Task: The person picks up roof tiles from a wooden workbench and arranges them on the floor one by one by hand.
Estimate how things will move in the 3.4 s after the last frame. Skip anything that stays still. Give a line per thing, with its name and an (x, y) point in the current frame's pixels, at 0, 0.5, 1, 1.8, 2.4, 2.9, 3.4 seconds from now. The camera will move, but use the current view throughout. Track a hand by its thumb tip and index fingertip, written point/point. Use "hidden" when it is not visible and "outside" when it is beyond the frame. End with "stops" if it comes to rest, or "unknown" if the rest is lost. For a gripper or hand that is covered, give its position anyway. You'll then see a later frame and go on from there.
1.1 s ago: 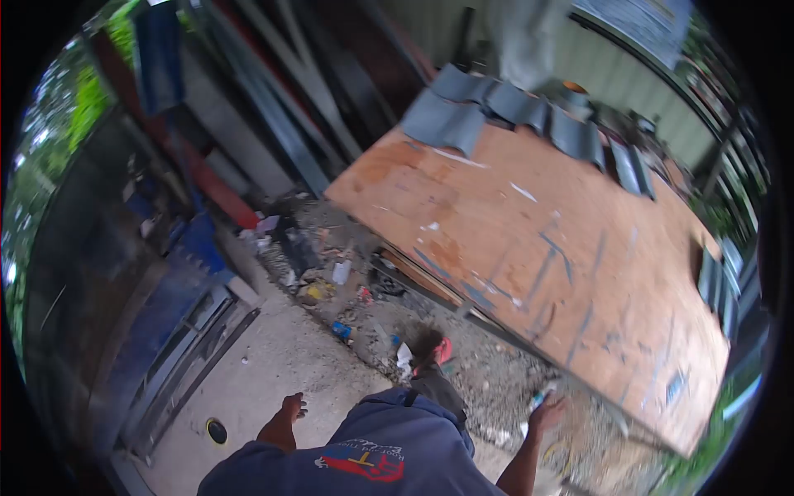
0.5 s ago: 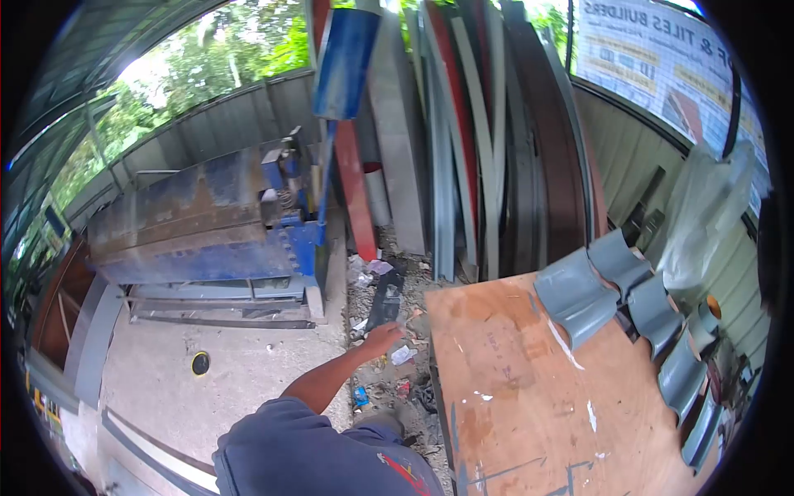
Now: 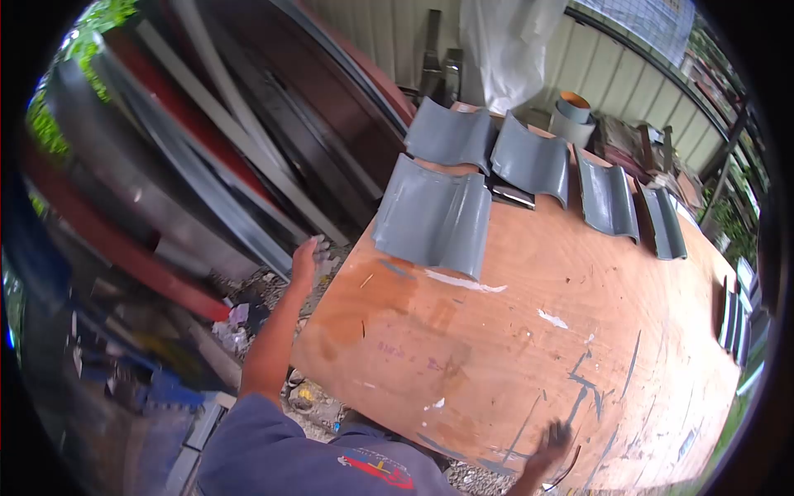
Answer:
gray curved roof tile: (433, 218) (433, 218) (433, 240) (473, 449) outside outside hidden
left hand: (314, 239)/(324, 239) (386, 143)/(399, 154) (376, 167)/(394, 174) (471, 366)/(485, 372) outside outside unknown
right hand: (561, 432)/(567, 422) (476, 284)/(454, 275) (489, 305)/(464, 290) outside unknown

